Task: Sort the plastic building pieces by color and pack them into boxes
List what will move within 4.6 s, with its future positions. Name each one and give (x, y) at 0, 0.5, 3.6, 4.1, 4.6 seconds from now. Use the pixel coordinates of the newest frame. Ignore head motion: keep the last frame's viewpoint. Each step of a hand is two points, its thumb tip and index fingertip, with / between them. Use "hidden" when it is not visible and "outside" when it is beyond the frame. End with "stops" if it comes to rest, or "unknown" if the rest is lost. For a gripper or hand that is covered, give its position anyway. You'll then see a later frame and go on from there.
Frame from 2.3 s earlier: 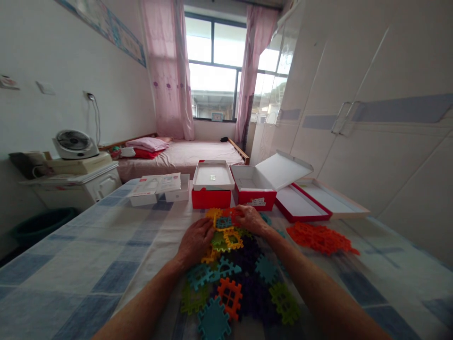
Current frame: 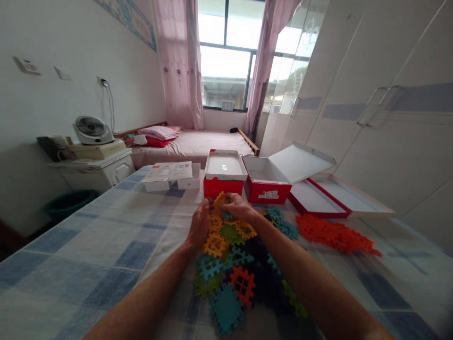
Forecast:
bunch of yellow building pieces: (219, 202) (233, 209) (221, 200) (386, 221) hidden
right hand: (221, 208)/(219, 202) (245, 200)/(245, 199) (213, 211)/(222, 193) (362, 207)/(371, 209) unknown

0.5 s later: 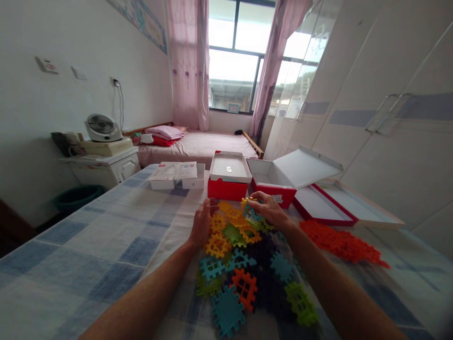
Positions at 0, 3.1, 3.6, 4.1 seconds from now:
bunch of yellow building pieces: (236, 211) (225, 202) (395, 231) hidden
right hand: (249, 203)/(249, 201) (216, 211)/(226, 195) (369, 216)/(379, 218) unknown

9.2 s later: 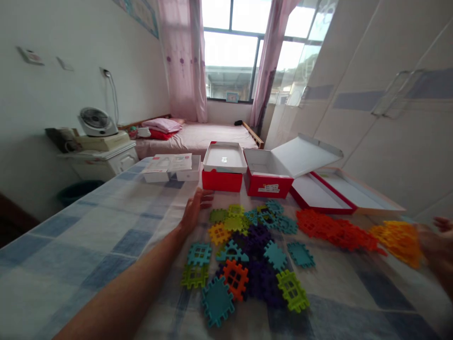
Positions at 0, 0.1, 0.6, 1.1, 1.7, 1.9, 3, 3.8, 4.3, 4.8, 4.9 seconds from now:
orange window building piece: (236, 279) (236, 279) (230, 270) (311, 223) hidden hidden hidden hidden hidden hidden hidden
yellow square building piece: (219, 234) (219, 234) (219, 234) (219, 234) (219, 234) (219, 234) (227, 225) (311, 211) (363, 227) (417, 244) hidden
left hand: (199, 187)/(213, 194) (200, 187)/(214, 194) (202, 188)/(215, 196) (201, 188)/(215, 196) (201, 188)/(215, 196) (202, 188)/(215, 196) (221, 211)/(223, 207) (224, 209)/(225, 205) (224, 208)/(224, 206) stops

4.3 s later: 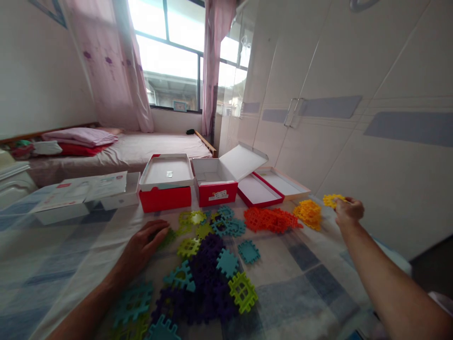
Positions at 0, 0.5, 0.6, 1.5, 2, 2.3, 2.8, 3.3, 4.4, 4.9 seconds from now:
yellow square building piece: (288, 212) (317, 214) hidden hidden hidden hidden hidden hidden hidden hidden
bunch of purple building pieces: (209, 269) (209, 269) (209, 269) (202, 253) (200, 247) (202, 249) (206, 244) (201, 258) (198, 263) (198, 252)
left hand: (168, 231)/(170, 228) (166, 229)/(171, 227) (166, 229)/(171, 227) (162, 227)/(170, 226) stops

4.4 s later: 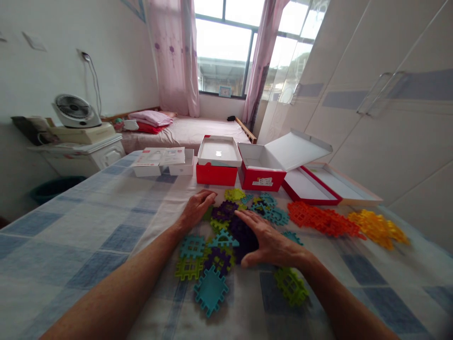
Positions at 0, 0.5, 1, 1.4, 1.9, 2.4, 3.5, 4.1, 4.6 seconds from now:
bunch of purple building pieces: (245, 235) (244, 226) (246, 222) (240, 234) (238, 237) (257, 214) (396, 273) stops
bunch of purple window pieces: hidden hidden (273, 253) (273, 253) (273, 253) (273, 253) (273, 253) (269, 248) (252, 271)
right hand: (242, 264)/(235, 212) (244, 236)/(235, 216) (248, 225)/(243, 216) (241, 239)/(237, 232) (241, 244)/(233, 233) (253, 221)/(250, 213) (402, 250)/(410, 243) (272, 258)/(270, 241) (254, 289)/(254, 270)

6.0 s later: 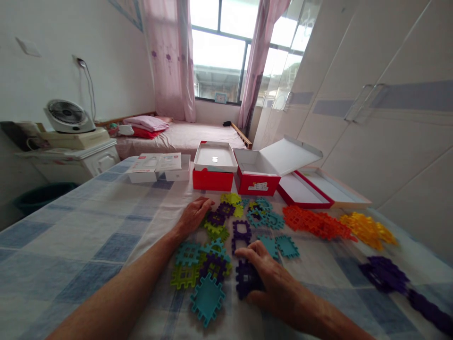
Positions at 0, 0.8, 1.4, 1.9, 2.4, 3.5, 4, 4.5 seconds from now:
bunch of purple window pieces: (248, 277) (240, 245) (372, 258) (397, 274) hidden hidden hidden hidden
right hand: (258, 292)/(236, 258) (242, 259)/(234, 230) (363, 256)/(366, 244) (408, 261)/(404, 253) (273, 221)/(272, 208) (256, 208)/(252, 201) (254, 211)/(251, 208) (258, 218)/(251, 210)

